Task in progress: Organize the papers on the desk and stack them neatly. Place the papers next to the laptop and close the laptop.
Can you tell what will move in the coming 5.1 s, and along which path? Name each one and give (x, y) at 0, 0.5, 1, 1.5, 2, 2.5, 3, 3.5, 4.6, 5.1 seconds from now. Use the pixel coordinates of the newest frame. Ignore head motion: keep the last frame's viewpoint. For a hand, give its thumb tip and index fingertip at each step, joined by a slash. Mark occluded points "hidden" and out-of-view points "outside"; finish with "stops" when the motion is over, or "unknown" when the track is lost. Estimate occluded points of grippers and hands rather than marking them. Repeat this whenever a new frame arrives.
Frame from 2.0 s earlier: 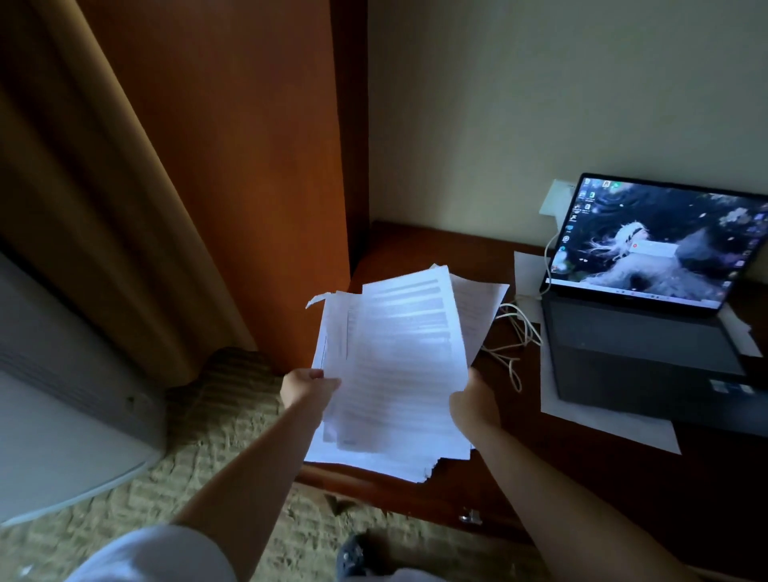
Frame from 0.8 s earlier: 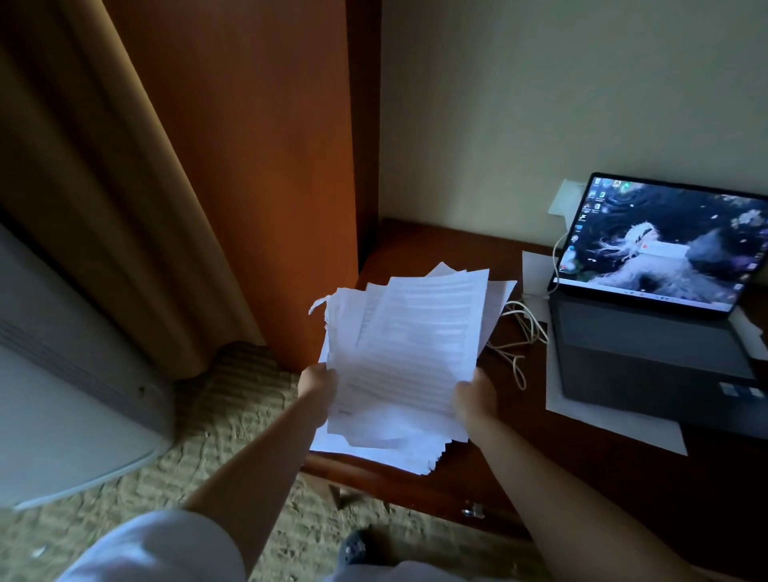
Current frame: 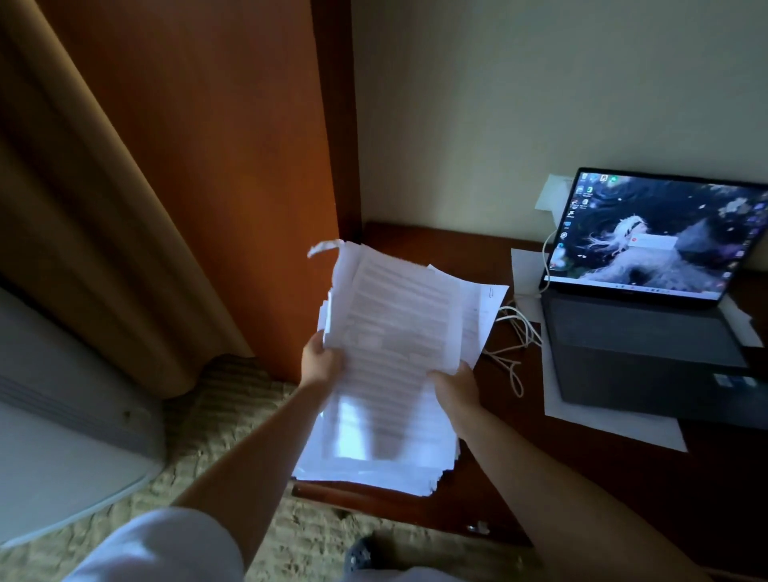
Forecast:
sheaf of printed papers with a torn corner: (394, 356) (423, 347) (405, 304) (389, 327) (393, 336) (386, 339) (371, 390) (370, 383) (391, 322) (384, 308)
left hand: (335, 362)/(348, 344) (389, 334)/(386, 329) (369, 321)/(362, 306) (356, 337)/(320, 303) (353, 326)/(323, 308) (363, 355)/(346, 346) (324, 380)/(331, 364) (337, 373)/(335, 360) (358, 302)/(338, 284) (364, 305)/(339, 293)
right hand: (430, 374)/(442, 363) (465, 363)/(469, 348) (466, 325)/(493, 285) (442, 319)/(465, 283) (444, 307)/(453, 282) (439, 339)/(441, 322) (425, 373)/(424, 356) (414, 379)/(436, 378) (430, 272)/(472, 242) (412, 323)/(423, 322)

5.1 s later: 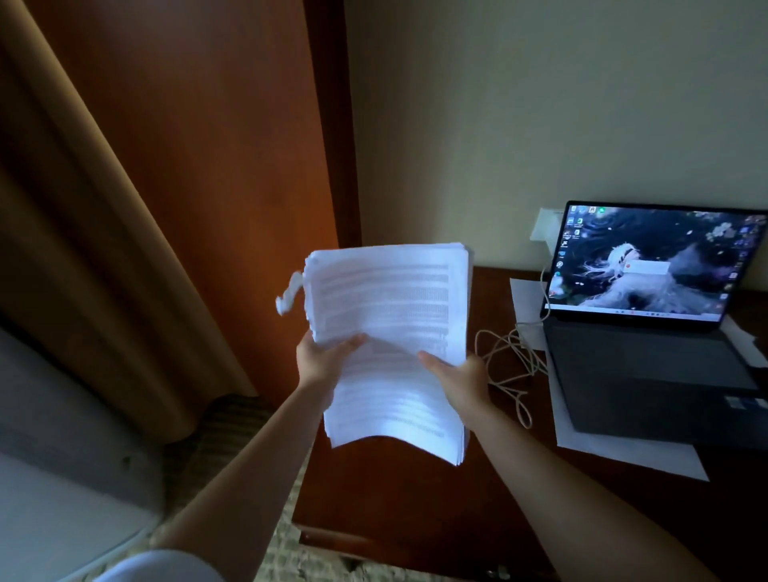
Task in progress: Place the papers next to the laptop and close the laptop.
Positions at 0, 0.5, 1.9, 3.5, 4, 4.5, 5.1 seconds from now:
sheaf of printed papers with a torn corner: (389, 342) (389, 413) (370, 404) stops
printed sheet with a title: (618, 449) (618, 449) (618, 449) (629, 442) (630, 439) (658, 516) (593, 521)
white charging cable: (511, 362) (511, 362) (500, 361) (488, 355) stops
left hand: (369, 340)/(344, 329) (339, 393)/(342, 369) (543, 424)/(535, 400) (565, 416)/(563, 417) (564, 433)/(564, 438) (567, 495)/(536, 475) (496, 479)/(497, 482)
right hand: (417, 356)/(428, 355) (418, 410)/(437, 409) (532, 364)/(503, 355) (637, 414)/(626, 421) (636, 401)/(635, 414) (628, 402)/(618, 406) (620, 443)/(616, 446)

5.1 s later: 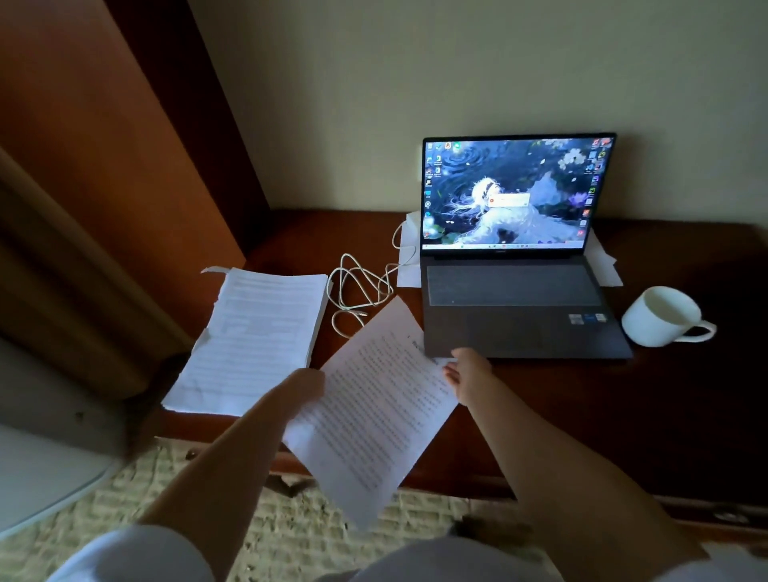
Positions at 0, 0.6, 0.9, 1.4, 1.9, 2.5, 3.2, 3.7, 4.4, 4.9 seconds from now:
printed sheet with a title: (373, 410) (351, 335) (398, 341) (472, 301) (491, 248) (472, 239) (465, 164) (473, 167) (485, 298) (462, 260)
gray laptop: (514, 252) (514, 252) (514, 252) (514, 252) (514, 252) (514, 252) (508, 250) (520, 258) (591, 279) (504, 315)
left hand: (318, 388)/(325, 391) (291, 371)/(296, 375) (344, 371)/(345, 369) (434, 327)/(431, 318) (440, 253)/(450, 249) (411, 211)/(414, 203) (428, 127)/(431, 136) (422, 143)/(423, 157) (443, 219)/(438, 232) (413, 212)/(412, 211)
right hand: (447, 355)/(447, 359) (385, 349)/(385, 363) (451, 352)/(439, 339) (525, 298)/(515, 286) (535, 245)/(526, 242) (519, 230)/(514, 232) (493, 158)/(486, 156) (513, 155)/(512, 169) (531, 234)/(532, 248) (514, 230)/(509, 242)

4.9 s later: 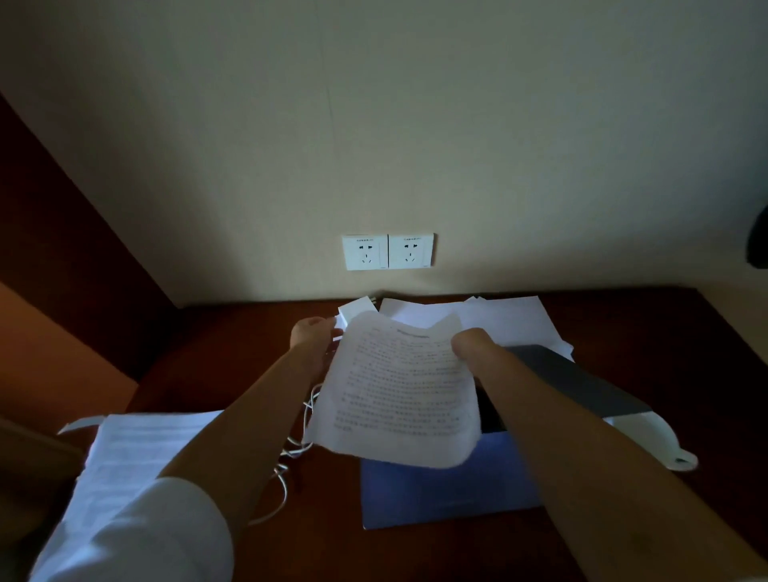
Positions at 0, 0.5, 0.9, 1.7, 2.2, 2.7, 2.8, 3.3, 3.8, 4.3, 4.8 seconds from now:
printed sheet with a title: (400, 386) (420, 358) (419, 355) (405, 353) (410, 352) (418, 354) (419, 353) (438, 351) (451, 343) (463, 343) (459, 345)
bunch of loose white sheets: (486, 323) (486, 323) (486, 323) (486, 323) (486, 323) (486, 323) (486, 323) (486, 323) (486, 323) (413, 308) (420, 312)
white charger plug: (356, 311) (356, 311) (356, 307) (359, 259) (362, 258) (365, 248) (365, 249) (365, 251) (365, 264) stops
white charging cable: (294, 446) (294, 446) (294, 446) (312, 423) (315, 431) (321, 426) (311, 422) (263, 402) stops
left hand: (338, 326)/(337, 323) (367, 329)/(347, 294) (361, 327)/(339, 308) (358, 272)/(352, 271) (364, 276)/(362, 273) (362, 264)/(367, 260) (363, 265)/(367, 260) (371, 259)/(353, 247) (400, 318)/(383, 305) (420, 312)/(394, 311) (409, 324)/(404, 319)
right hand: (457, 343)/(453, 355) (468, 332)/(468, 337) (467, 325)/(467, 335) (455, 328)/(453, 326) (458, 324)/(458, 322) (470, 330)/(468, 329) (470, 329)/(466, 329) (489, 327)/(489, 331) (504, 321)/(514, 328) (521, 324)/(534, 327) (513, 331)/(516, 335)

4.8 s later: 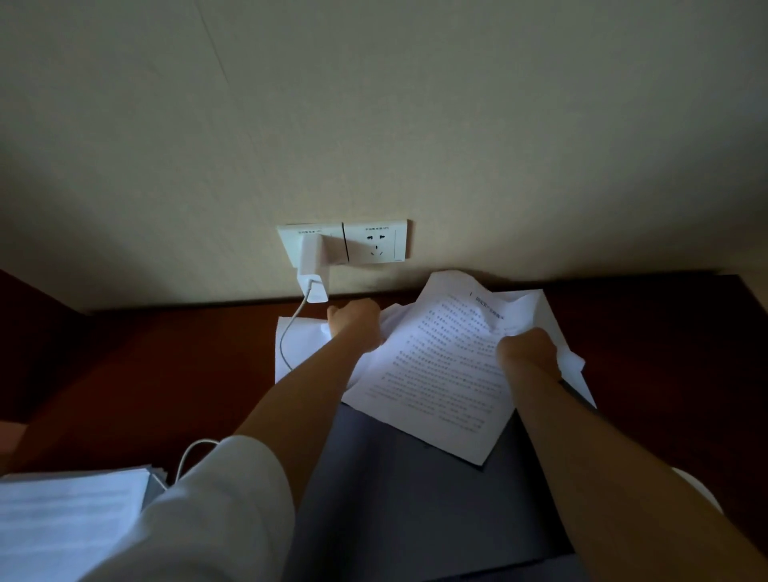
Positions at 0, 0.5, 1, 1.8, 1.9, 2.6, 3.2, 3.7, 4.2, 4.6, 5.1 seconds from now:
printed sheet with a title: (442, 364) (435, 367) (437, 346) (440, 350) (438, 348) (447, 318) (486, 295) (521, 210) (380, 195) (214, 363) outside
bunch of loose white sheets: (390, 326) (397, 326) (425, 341) (428, 344) (426, 343) (450, 339) (468, 310) (457, 235) (374, 310) (229, 516) outside
gray laptop: (444, 498) (444, 498) (444, 498) (444, 498) (450, 483) (445, 480) (438, 478) (451, 489) (461, 523) stops
left hand: (378, 335)/(372, 329) (395, 325)/(388, 321) (388, 333)/(386, 326) (383, 327)/(387, 331) (378, 326)/(385, 329) (383, 324)/(390, 321) (407, 304)/(422, 297) (393, 253)/(410, 231) (222, 310)/(227, 293) (70, 503)/(73, 480) outside
right hand: (512, 347)/(515, 349) (513, 350)/(525, 346) (454, 386)/(462, 367) (442, 432)/(450, 434) (477, 396)/(483, 409) (413, 370)/(426, 358) (429, 377)/(437, 386) (462, 387)/(459, 386) (498, 344)/(461, 355) (429, 378)/(374, 412) (222, 558)/(249, 572)

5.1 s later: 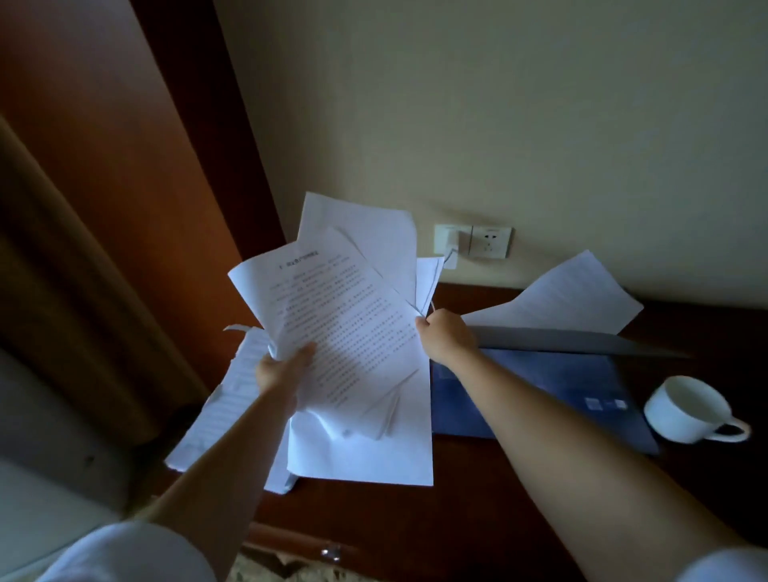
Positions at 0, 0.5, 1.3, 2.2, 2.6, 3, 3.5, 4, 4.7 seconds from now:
printed sheet with a title: (338, 324) (340, 374) (321, 377) (308, 317) (311, 319) (334, 286) (333, 288) (341, 295) (337, 286)
bunch of loose white sheets: (358, 346) (328, 410) (322, 418) (313, 351) (319, 344) (324, 298) (327, 300) (342, 289) (326, 276)
left hand: (315, 344)/(297, 350) (252, 397)/(261, 410) (288, 399)/(296, 406) (267, 357)/(277, 340) (246, 338)/(253, 307) (278, 342)/(294, 340) (283, 346)/(294, 333) (276, 340)/(280, 322) (303, 343)/(293, 315)
right hand: (422, 315)/(426, 337) (407, 392)/(412, 393) (364, 416)/(379, 401) (372, 380)/(373, 375) (363, 358)/(365, 347) (384, 354)/(391, 345) (393, 356)/(398, 344) (379, 355)/(379, 355) (375, 334)/(383, 329)

